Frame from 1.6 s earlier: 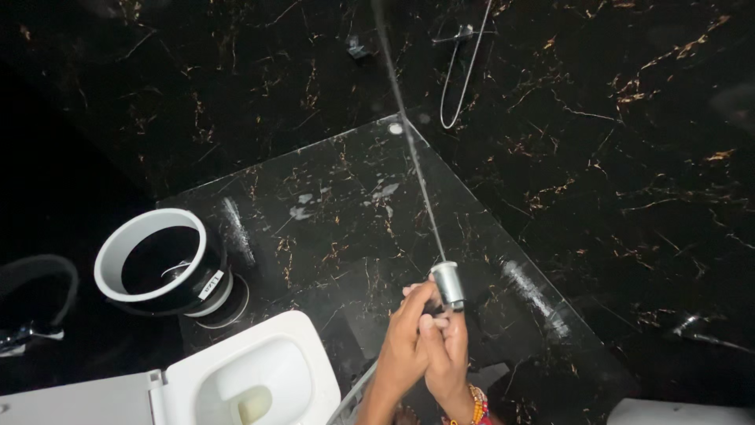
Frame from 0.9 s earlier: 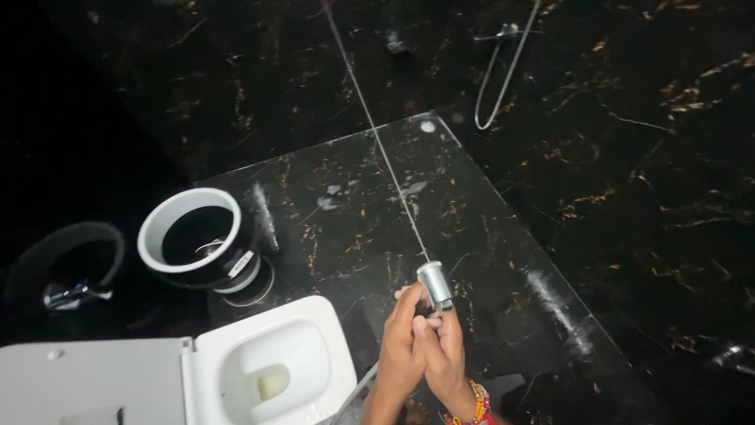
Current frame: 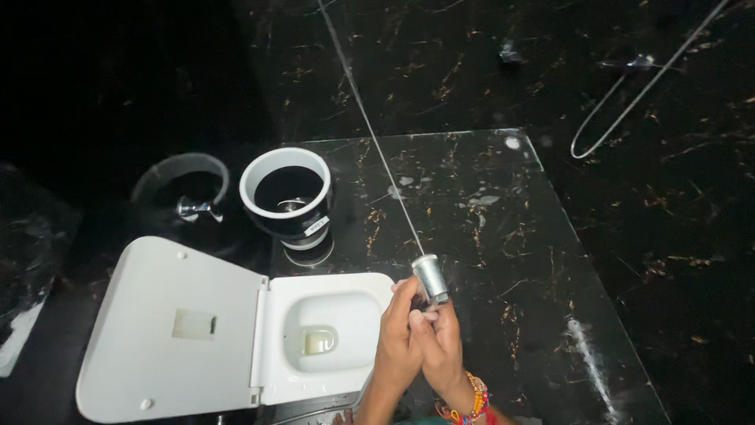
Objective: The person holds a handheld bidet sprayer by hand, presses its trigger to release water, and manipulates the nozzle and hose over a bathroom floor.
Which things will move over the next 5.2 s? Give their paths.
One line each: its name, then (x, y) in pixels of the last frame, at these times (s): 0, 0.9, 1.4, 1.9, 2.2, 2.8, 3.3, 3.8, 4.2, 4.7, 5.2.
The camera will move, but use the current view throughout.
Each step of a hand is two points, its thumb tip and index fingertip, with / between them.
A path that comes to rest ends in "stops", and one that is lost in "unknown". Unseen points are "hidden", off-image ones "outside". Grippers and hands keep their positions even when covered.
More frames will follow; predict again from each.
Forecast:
chrome bidet sprayer with hose: (432, 282) (403, 283) (399, 282) (393, 281) (398, 284) (400, 306) (399, 298) (408, 291) (429, 296) (453, 299) (438, 289)
left hand: (427, 311)/(421, 278) (406, 315)/(397, 286) (407, 311)/(397, 289) (402, 308)/(394, 289) (403, 313)/(391, 288) (399, 328)/(385, 297) (401, 323)/(386, 294) (408, 319)/(402, 292) (422, 320)/(418, 289) (439, 320)/(441, 289) (430, 314)/(428, 284)
right hand: (415, 314)/(413, 284) (395, 318)/(394, 302) (391, 316)/(388, 299) (389, 317)/(385, 305) (393, 320)/(390, 300) (391, 337)/(379, 306) (392, 331)/(386, 303) (399, 324)/(393, 299) (413, 324)/(411, 291) (430, 325)/(434, 293) (422, 318)/(427, 288)

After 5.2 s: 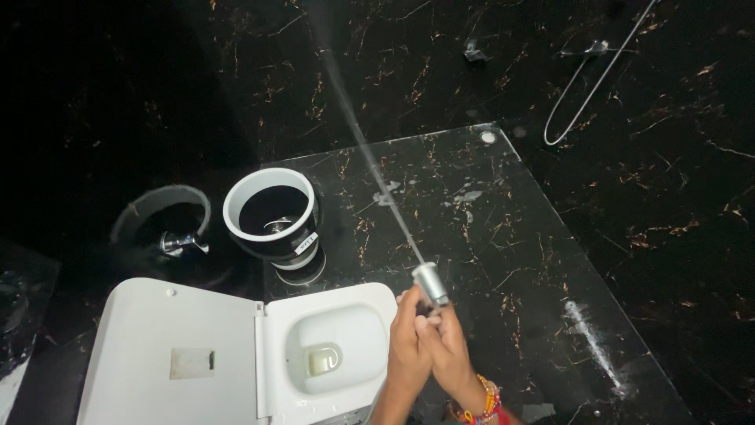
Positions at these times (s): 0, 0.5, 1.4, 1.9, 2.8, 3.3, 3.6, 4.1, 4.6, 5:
chrome bidet sprayer with hose: (432, 288) (427, 288) (420, 286) (413, 286) (473, 303) (509, 276) (521, 215) (503, 242) (514, 248) (498, 252)
left hand: (428, 315)/(422, 286) (429, 315)/(418, 287) (429, 314)/(421, 292) (423, 313)/(416, 295) (466, 336)/(470, 306) (492, 310)/(499, 279) (505, 249)/(511, 228) (488, 278)/(496, 248) (497, 284)/(508, 257) (491, 287)/(499, 267)
right hand: (422, 320)/(421, 288) (419, 319)/(418, 297) (416, 318)/(414, 300) (412, 320)/(409, 307) (448, 330)/(457, 313) (476, 302)/(486, 284) (487, 243)/(498, 227) (475, 271)/(492, 247) (484, 282)/(507, 256) (476, 293)/(505, 263)

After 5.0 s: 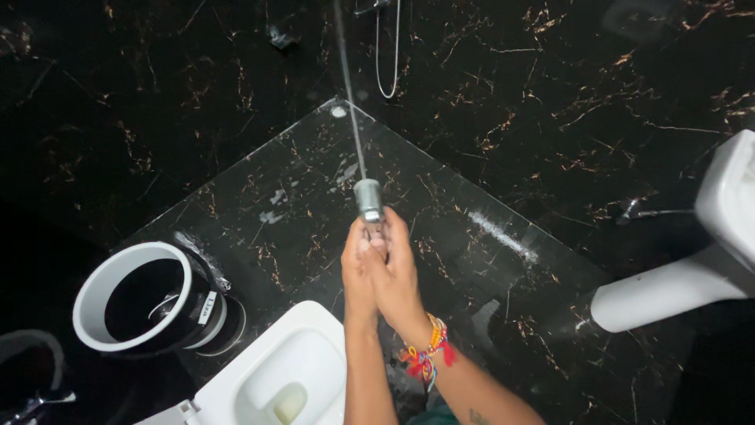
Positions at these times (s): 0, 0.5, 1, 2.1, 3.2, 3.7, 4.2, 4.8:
chrome bidet sprayer with hose: (370, 204) (379, 208) (366, 225) (435, 154) (400, 222) (379, 237) (366, 243) (378, 248)
left hand: (380, 236)/(380, 217) (384, 240)/(389, 221) (370, 256)/(377, 239) (432, 192)/(431, 166) (410, 253)/(403, 233) (391, 266)/(383, 244) (379, 269)/(374, 249) (386, 275)/(382, 257)
right hand: (369, 247)/(380, 211) (375, 248)/(393, 216) (362, 272)/(382, 232) (420, 201)/(430, 166) (399, 261)/(403, 233) (382, 274)/(383, 243) (369, 281)/(371, 249) (375, 284)/(379, 258)

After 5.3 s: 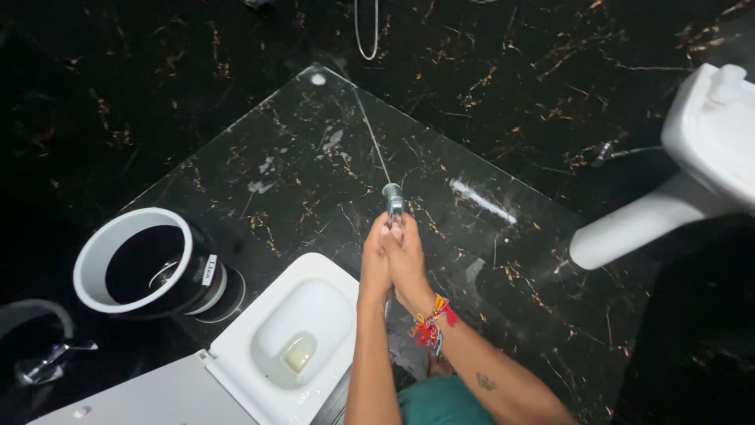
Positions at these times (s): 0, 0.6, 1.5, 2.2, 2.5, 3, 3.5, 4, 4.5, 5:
chrome bidet sprayer with hose: (394, 204) (425, 246) (490, 253) (501, 248) (495, 251) (491, 251) (479, 245) (427, 250) (363, 243) (334, 223)
left hand: (400, 228)/(398, 212) (424, 266)/(420, 252) (487, 273)/(481, 256) (500, 266)/(492, 253) (498, 269)/(492, 257) (496, 270)/(492, 256) (482, 265)/(474, 251) (435, 269)/(424, 254) (376, 261)/(361, 249) (342, 243)/(319, 234)
right hand: (388, 235)/(394, 213) (413, 265)/(413, 261) (474, 270)/(473, 266) (491, 265)/(488, 260) (483, 266)/(481, 264) (478, 271)/(476, 268) (474, 261)/(467, 262) (434, 263)/(429, 269) (373, 258)/(365, 259) (343, 234)/(339, 236)

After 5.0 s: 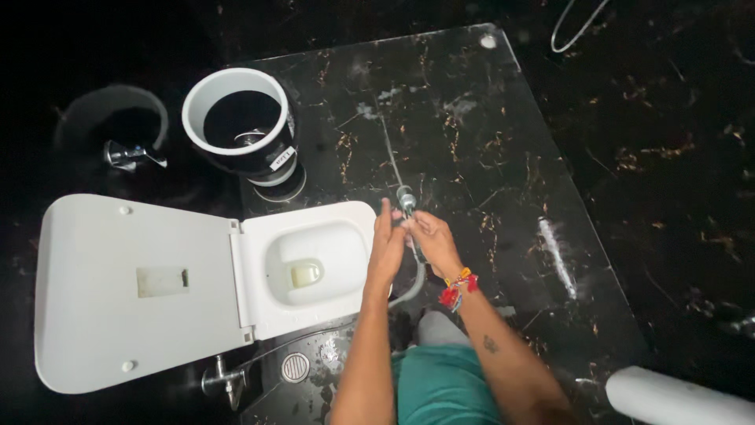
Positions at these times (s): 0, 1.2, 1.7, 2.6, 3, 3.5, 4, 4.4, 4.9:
chrome bidet sprayer with hose: (407, 204) (372, 188) (366, 186) (359, 195) (350, 204) (337, 211) (335, 211) (363, 201) (402, 172)
left hand: (401, 228)/(386, 203) (381, 178)/(361, 192) (373, 177)/(359, 193) (365, 190)/(350, 201) (355, 202)/(342, 210) (342, 209)/(329, 219) (340, 210)/(328, 220) (368, 198)/(355, 206) (408, 174)/(388, 175)
right hand: (408, 221)/(402, 218) (389, 191)/(384, 193) (383, 192)/(376, 193) (377, 201)/(369, 199) (369, 212)/(361, 204) (358, 218)/(350, 211) (357, 217)/(349, 211) (384, 208)/(373, 201) (415, 184)/(405, 179)

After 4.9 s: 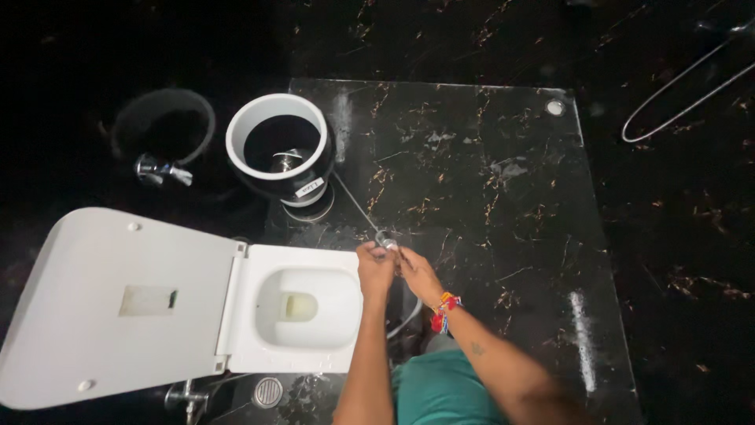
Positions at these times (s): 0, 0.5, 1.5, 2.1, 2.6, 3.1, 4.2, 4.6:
chrome bidet sprayer with hose: (388, 244) (420, 218) (421, 200) (410, 199) (402, 194) (378, 176) (381, 178) (390, 181)
left hand: (392, 250)/(372, 244) (412, 238)/(403, 230) (422, 250)/(416, 242) (415, 249)/(410, 243) (411, 243)/(405, 234) (405, 224)/(399, 221) (414, 229)/(407, 221) (421, 233)/(415, 223)
right hand: (400, 260)/(391, 251) (423, 237)/(413, 234) (426, 215)/(416, 212) (413, 215)/(405, 211) (404, 211)/(398, 209) (383, 191)/(381, 190) (384, 196)/(387, 197) (392, 198)/(395, 192)

